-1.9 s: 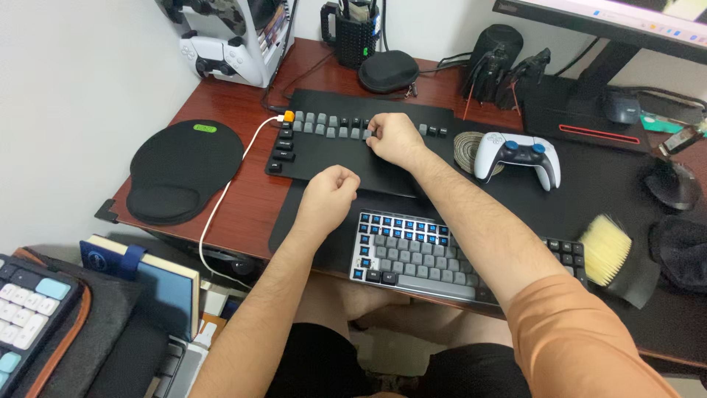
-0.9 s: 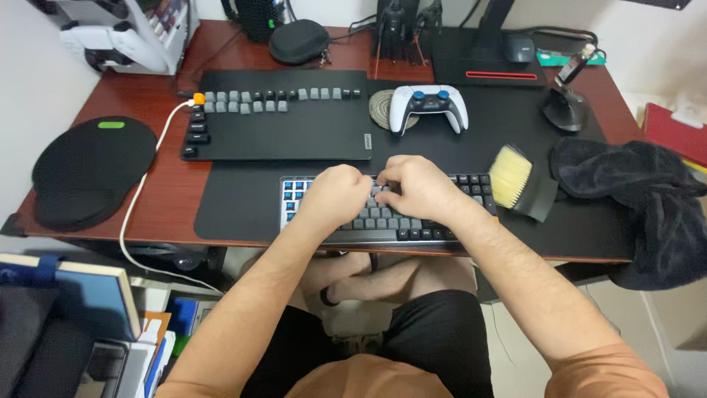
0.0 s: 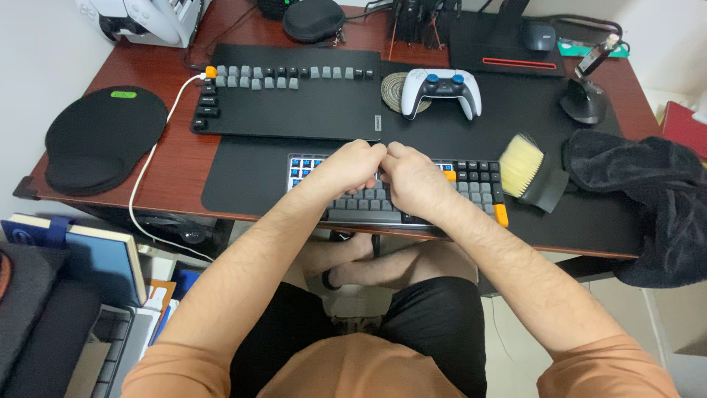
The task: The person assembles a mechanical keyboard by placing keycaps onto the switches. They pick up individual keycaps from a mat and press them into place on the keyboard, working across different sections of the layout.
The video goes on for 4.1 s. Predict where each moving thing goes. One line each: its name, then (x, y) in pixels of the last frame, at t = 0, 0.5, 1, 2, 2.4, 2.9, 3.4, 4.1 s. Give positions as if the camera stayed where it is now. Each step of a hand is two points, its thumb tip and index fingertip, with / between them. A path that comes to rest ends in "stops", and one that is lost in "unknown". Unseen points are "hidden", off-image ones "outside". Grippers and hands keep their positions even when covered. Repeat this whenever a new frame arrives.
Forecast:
gray keycap: (380, 172) (376, 158) (333, 121) (312, 82) (316, 81) (309, 81) stops
left hand: (381, 149)/(373, 178) (369, 148)/(372, 161) (329, 118)/(326, 115) (290, 128)/(292, 131) (299, 131)/(301, 134) (356, 162)/(354, 178) (397, 165)/(387, 182) (392, 148)/(383, 171)
right hand: (387, 179)/(383, 168) (383, 168)/(384, 162) (330, 133)/(333, 123) (311, 90)/(315, 75) (313, 92)/(318, 78) (388, 164)/(389, 154) (404, 172)/(404, 171) (402, 171)/(401, 161)

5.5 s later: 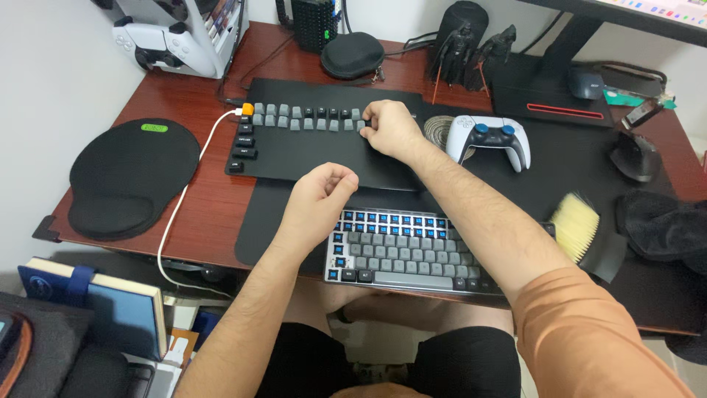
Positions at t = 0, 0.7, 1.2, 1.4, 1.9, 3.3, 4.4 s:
gray keycap: hidden (456, 223) (451, 224) (449, 224) (447, 224) (374, 125) (374, 123)
left hand: (354, 178)/(355, 180) (450, 215)/(433, 225) (463, 230)/(443, 241) (458, 215)/(450, 235) (456, 215)/(449, 240) (363, 184)/(361, 187) (478, 227)/(461, 235)
right hand: (363, 132)/(367, 120) (460, 237)/(459, 223) (472, 245)/(463, 233) (471, 243)/(465, 230) (468, 241)/(464, 226) (376, 131)/(378, 122) (487, 244)/(489, 227)

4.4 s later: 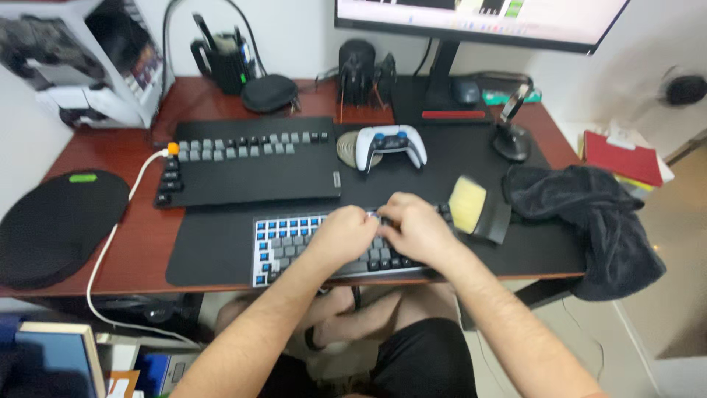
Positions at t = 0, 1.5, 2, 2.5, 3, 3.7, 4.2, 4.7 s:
gray keycap: hidden hidden (372, 220) (372, 222) (372, 223) (305, 170) (293, 146) (299, 146)
left hand: (374, 219)/(367, 230) (378, 211)/(370, 237) (372, 205)/(368, 228) (382, 203)/(375, 231) (375, 204)/(367, 229) (303, 180)/(309, 187) (265, 188)/(275, 193) (299, 360)/(296, 363)
right hand: (381, 231)/(380, 217) (387, 234)/(377, 228) (376, 230)/(377, 219) (380, 226)/(377, 220) (377, 229)/(374, 219) (312, 175)/(311, 168) (296, 150)/(301, 144) (319, 151)/(320, 138)

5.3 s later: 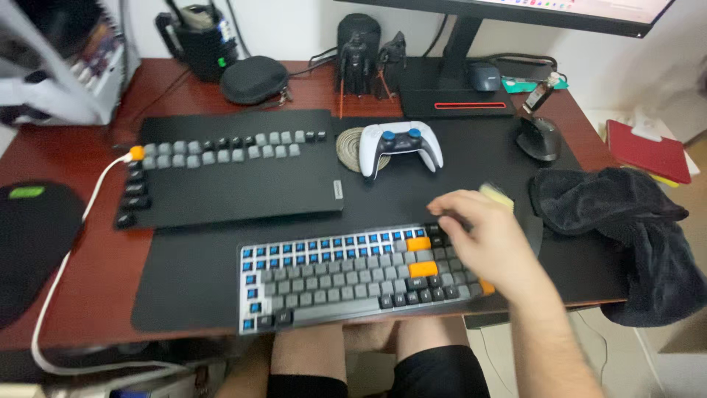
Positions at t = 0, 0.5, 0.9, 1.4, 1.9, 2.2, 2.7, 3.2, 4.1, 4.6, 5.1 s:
gray keycap: hidden hidden hidden hidden hidden hidden (396, 232) (394, 227) (307, 138) stops
left hand: (289, 271)/(284, 269) (303, 278)/(297, 275) (362, 284)/(370, 271) (402, 230)/(389, 235) (412, 222)/(404, 241) (406, 222)/(393, 242) (406, 220)/(395, 248) (405, 217)/(403, 238) (276, 206)/(288, 205) (278, 230)/(294, 227) (292, 235)/(305, 241)
right hand: (443, 220)/(434, 207) (420, 235)/(417, 219) (410, 233)/(409, 216) (413, 235)/(406, 225) (414, 243)/(401, 232) (413, 246)/(398, 227) (406, 243)/(405, 232) (412, 239)/(404, 226) (308, 147)/(311, 137) (309, 146)/(309, 135) (310, 145)/(307, 123)

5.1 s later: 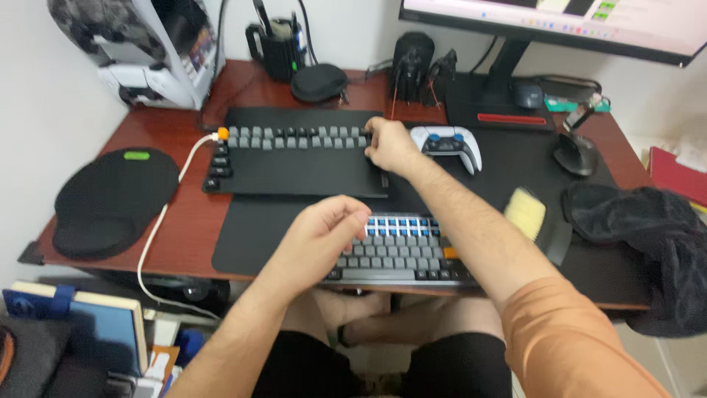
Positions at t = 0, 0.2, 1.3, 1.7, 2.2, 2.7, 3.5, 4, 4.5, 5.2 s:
wide orange keycap: hidden (456, 239) (478, 238) (475, 241) (478, 241) (470, 239) (470, 241) hidden hidden (436, 198)
left hand: (364, 216)/(371, 224) (375, 221)/(380, 230) (467, 229)/(447, 240) (467, 219)/(448, 242) (478, 245)/(453, 239) (449, 237)/(445, 233) (449, 233)/(447, 230) (448, 242)/(448, 240) (449, 241)/(451, 233) (430, 198)/(426, 189)
right hand: (367, 150)/(367, 130) (390, 165)/(391, 151) (467, 238)/(470, 231) (472, 237)/(474, 231) (472, 244)/(469, 233) (468, 237)/(468, 230) (463, 240)/(461, 231) (474, 240)/(468, 229) (475, 241)/(471, 232) (437, 205)/(436, 194)

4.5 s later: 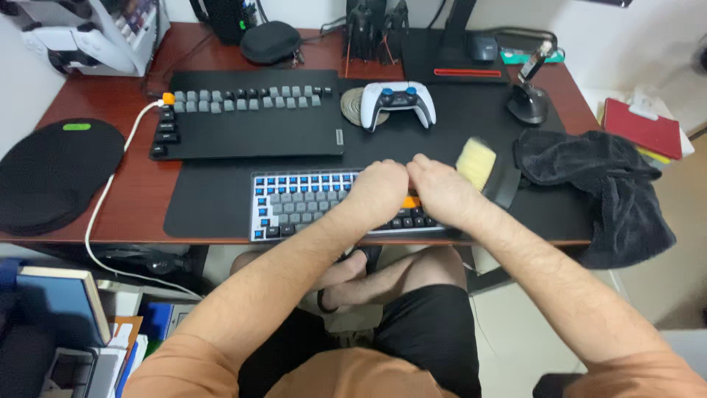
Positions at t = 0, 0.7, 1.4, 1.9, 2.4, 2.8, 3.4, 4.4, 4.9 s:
wide orange keycap: hidden (370, 142) (322, 100) (323, 101) (317, 98) stops
gray keycap: hidden hidden hidden hidden hidden hidden (259, 189) (257, 184) (219, 156)
left hand: (395, 190)/(397, 182) (368, 146)/(364, 138) (291, 142)/(281, 129) (300, 150)/(291, 135) (253, 183)/(254, 179) (255, 203)/(252, 196) (261, 194)/(258, 207) (252, 188)/(256, 184) (220, 160)/(218, 155)
right hand: (416, 187)/(413, 178) (375, 153)/(375, 143) (332, 105)/(329, 95) (332, 106)/(330, 94) (321, 170)/(322, 149) (264, 207)/(262, 188) (270, 199)/(264, 194) (257, 189)/(260, 180) (220, 166)/(217, 154)

